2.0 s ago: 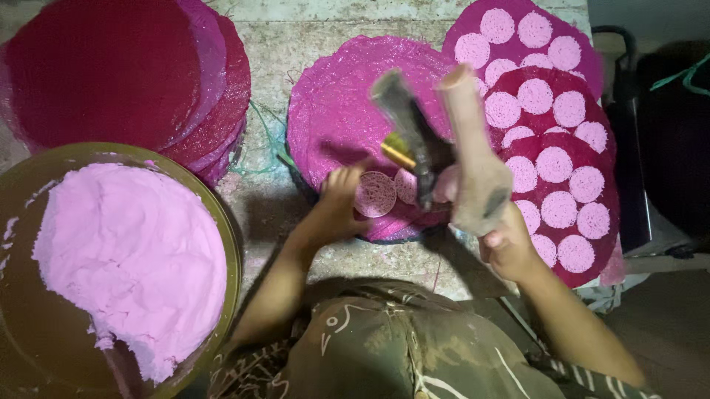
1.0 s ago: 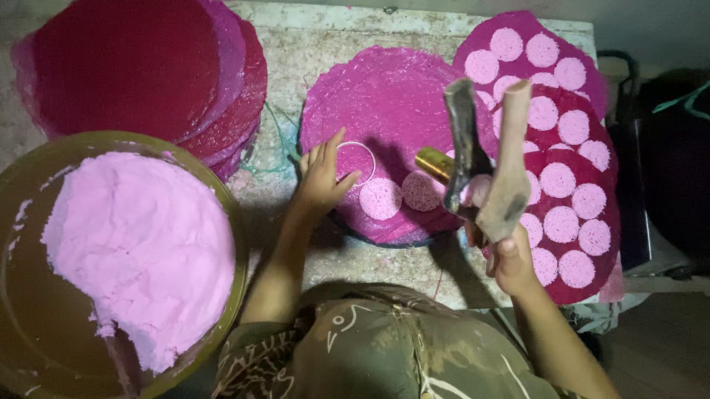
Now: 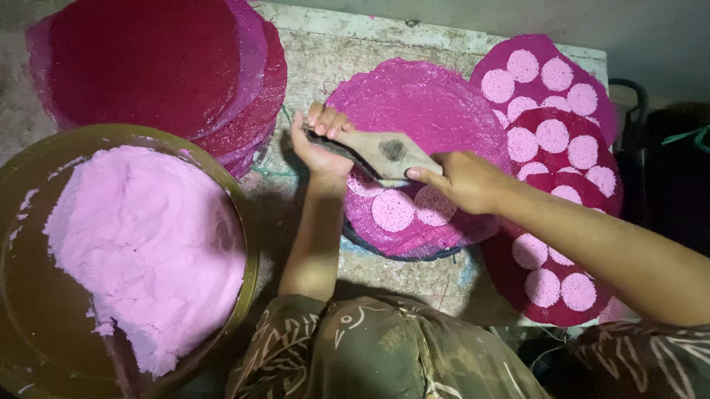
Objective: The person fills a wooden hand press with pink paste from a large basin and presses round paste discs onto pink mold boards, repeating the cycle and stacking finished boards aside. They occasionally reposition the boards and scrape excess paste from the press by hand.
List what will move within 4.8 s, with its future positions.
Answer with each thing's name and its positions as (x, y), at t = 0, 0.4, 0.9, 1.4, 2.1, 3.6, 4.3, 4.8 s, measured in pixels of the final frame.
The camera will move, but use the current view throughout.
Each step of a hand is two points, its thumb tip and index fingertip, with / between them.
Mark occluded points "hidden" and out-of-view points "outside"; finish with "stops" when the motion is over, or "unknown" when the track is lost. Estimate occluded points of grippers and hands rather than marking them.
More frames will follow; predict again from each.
wooden hand press with brass nozzle: (383, 155) (364, 148) (373, 142) (364, 154) (520, 174) outside outside outside
thin white ring mold: (365, 177) (365, 177) (365, 177) (365, 177) (370, 175) (372, 138) stops
paste-covered spatula knife: (124, 357) (124, 357) (124, 357) (124, 357) (124, 357) hidden (63, 375) (50, 328)
left hand: (294, 107)/(310, 123) (270, 91)/(290, 113) (293, 91)/(305, 106) (287, 111)/(309, 105) (375, 204)/(361, 139) outside outside outside
right hand: (410, 174)/(427, 178) (390, 170)/(406, 165) (402, 162)/(419, 164) (398, 177)/(411, 176) (537, 224)/(502, 218) outside (112, 389)/(86, 365) (84, 334)/(98, 319)

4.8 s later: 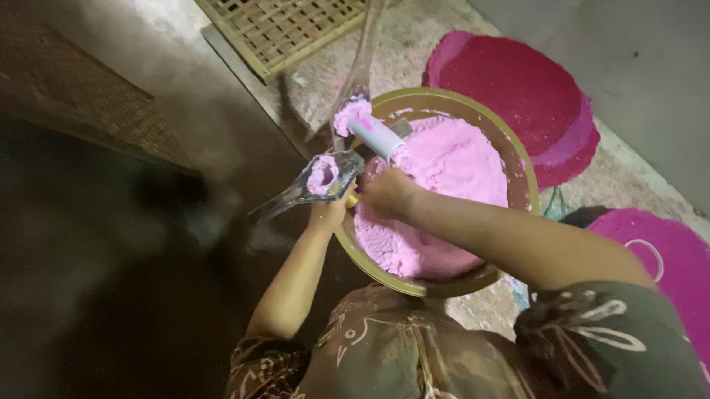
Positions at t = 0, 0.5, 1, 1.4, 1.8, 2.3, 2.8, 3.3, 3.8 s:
wooden hand press with brass nozzle: (341, 153) (363, 155) (452, 187) (409, 158) (421, 144) (421, 154) (417, 190) (427, 188) (403, 140)
paste-covered spatula knife: (369, 183) (468, 230) (494, 202) (514, 196) (451, 221) (483, 212) (468, 220) (457, 214) (434, 218)
left hand: (355, 176)/(356, 169) (379, 168)/(365, 153) (448, 199)/(448, 154) (421, 181)/(419, 170) (434, 168)/(430, 137) (430, 170)/(409, 121) (422, 203)/(428, 190) (417, 198)/(429, 166) (398, 148)/(398, 112)
right hand: (374, 203)/(382, 201) (505, 244)/(484, 233) (527, 222)/(519, 208) (557, 244)/(544, 207) (485, 245)/(477, 217) (522, 236)/(509, 226) (532, 266)/(522, 238) (501, 246)/(495, 230) (471, 235)/(457, 205)

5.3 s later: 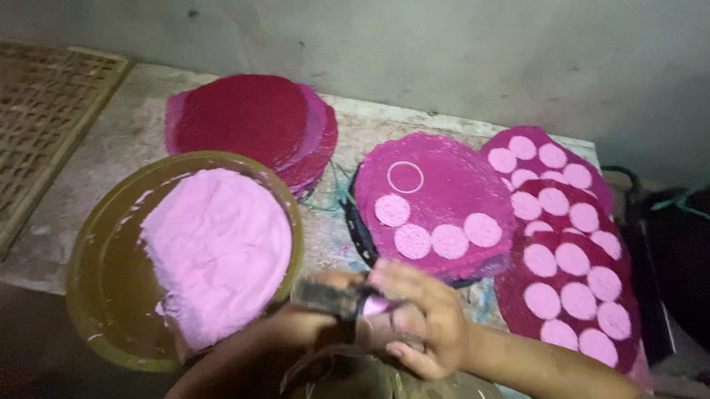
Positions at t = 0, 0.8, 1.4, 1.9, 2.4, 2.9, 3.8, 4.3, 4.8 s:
wooden hand press with brass nozzle: (375, 314) (552, 270) (518, 247) (532, 269) (513, 249) (420, 241) (398, 192) (411, 185) (408, 195)
thin white ring mold: (405, 177) (405, 177) (405, 177) (396, 220) stops
round magenta mesh mold board: (433, 207) (430, 209) (412, 199) stops
left hand: (367, 354)/(389, 322) (371, 174)/(377, 168) (381, 251)/(352, 222) (396, 244)/(387, 193) (341, 248)/(330, 227) (333, 166)/(379, 161) (335, 151)/(342, 150) (354, 138)/(362, 142) (353, 151)/(362, 151)
right hand: (392, 352)/(397, 309) (504, 320)/(507, 289) (479, 297)/(475, 267) (487, 311)/(494, 289) (478, 298)/(477, 270) (466, 257)/(435, 282) (424, 201)/(433, 235) (433, 199)/(443, 217) (433, 207)/(441, 236)

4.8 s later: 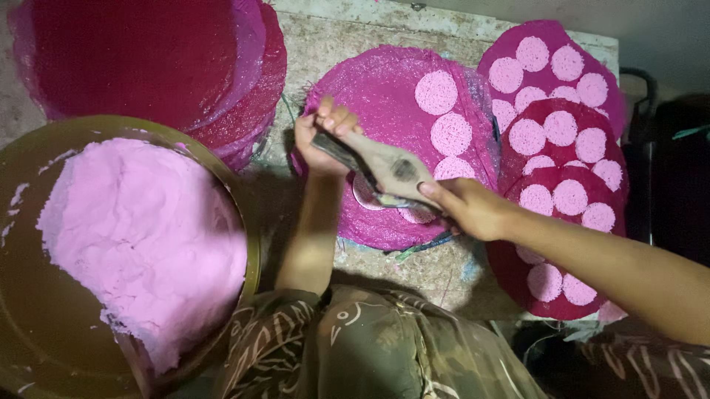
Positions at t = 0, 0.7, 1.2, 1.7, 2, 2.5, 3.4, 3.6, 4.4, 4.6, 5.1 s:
wooden hand press with brass nozzle: (390, 170) (401, 168) (580, 188) (624, 238) (589, 211) (453, 144) (430, 127) (433, 138) (451, 122) (458, 120) (524, 136)
thin white ring mold: (374, 188) (374, 188) (382, 189) (418, 157) stops
left hand: (307, 108)/(320, 109) (320, 97)/(340, 84) (376, 218)/(380, 155) (415, 180)/(424, 119) (414, 150)/(420, 104) (358, 66)/(385, 85) (331, 48)/(362, 75) (341, 65)/(370, 88) (391, 77)/(419, 104) (402, 115)/(400, 102) (402, 172)/(417, 151)
right hand: (423, 185)/(433, 212) (440, 203)/(429, 179) (599, 252)/(541, 207) (638, 295)/(579, 246) (603, 266)/(544, 233) (490, 159)/(490, 198) (453, 143)/(464, 167) (463, 148)/(470, 175) (485, 142)/(483, 160) (489, 140)/(486, 155) (547, 178)/(509, 187)

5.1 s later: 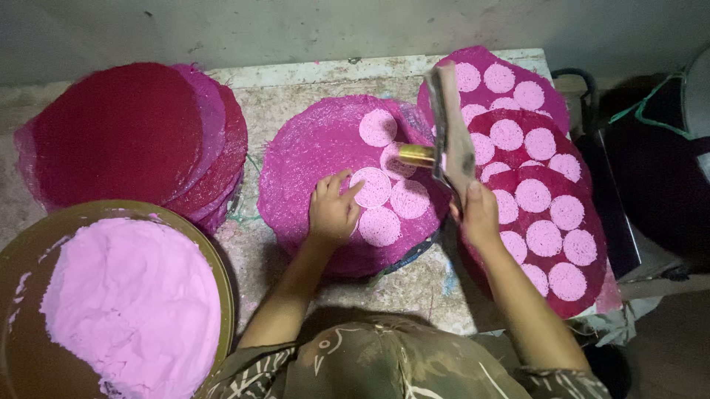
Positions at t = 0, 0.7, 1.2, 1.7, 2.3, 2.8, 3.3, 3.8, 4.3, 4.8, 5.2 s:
wooden hand press with brass nozzle: (450, 150) (517, 187) (501, 196) outside outside outside outside outside outside outside outside
thin white ring mold: (371, 187) (371, 186) (324, 170) (311, 175) stops
left hand: (353, 201)/(363, 180) (387, 205)/(361, 158) (359, 196)/(317, 134) outside outside outside outside outside outside outside/(41, 380) outside/(41, 397)
right hand: (476, 182)/(453, 197) (533, 224)/(496, 218) (498, 239)/(483, 238) outside/(377, 357) outside outside outside/(100, 390) (81, 395)/(79, 389) outside outside outside

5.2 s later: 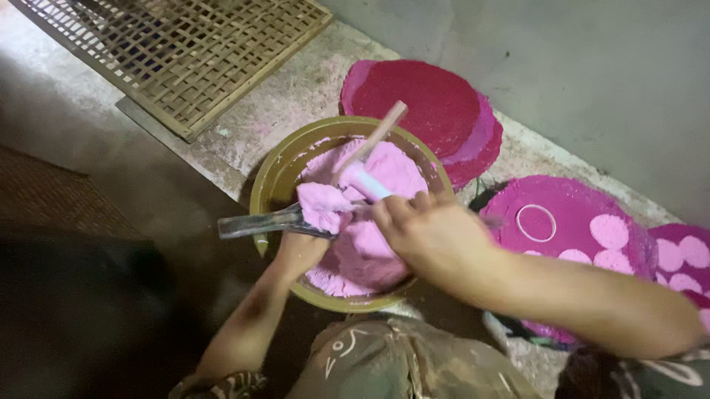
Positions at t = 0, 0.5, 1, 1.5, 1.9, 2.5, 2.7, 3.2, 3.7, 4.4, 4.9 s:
wooden hand press with brass nozzle: (330, 199) (341, 220) (338, 210) (336, 207) (343, 212) (340, 210) (303, 182) (303, 167) (269, 148) (444, 276) (550, 329)
paste-covered spatula knife: (372, 208) (369, 227) (374, 213) (384, 208) (378, 213) (377, 216) (382, 197) (373, 208) (343, 233) (361, 256) (378, 279)
left hand: (344, 218)/(341, 211) (347, 224)/(352, 196) (344, 210)/(342, 178) (338, 216)/(330, 179) (344, 210)/(345, 181) (350, 217)/(349, 175) (327, 178)/(330, 173) (322, 165)/(292, 129) (292, 157)/(249, 127) (425, 287)/(443, 270) (546, 373)/(550, 357)
right hand: (406, 233)/(390, 207) (371, 245)/(364, 230) (386, 243)/(384, 222) (438, 211)/(412, 198) (393, 239)/(374, 216) (363, 232)/(360, 218) (421, 217)/(416, 202) (394, 220)/(374, 194) (364, 245)/(346, 228) (531, 282)/(530, 208) (591, 376)/(636, 294)

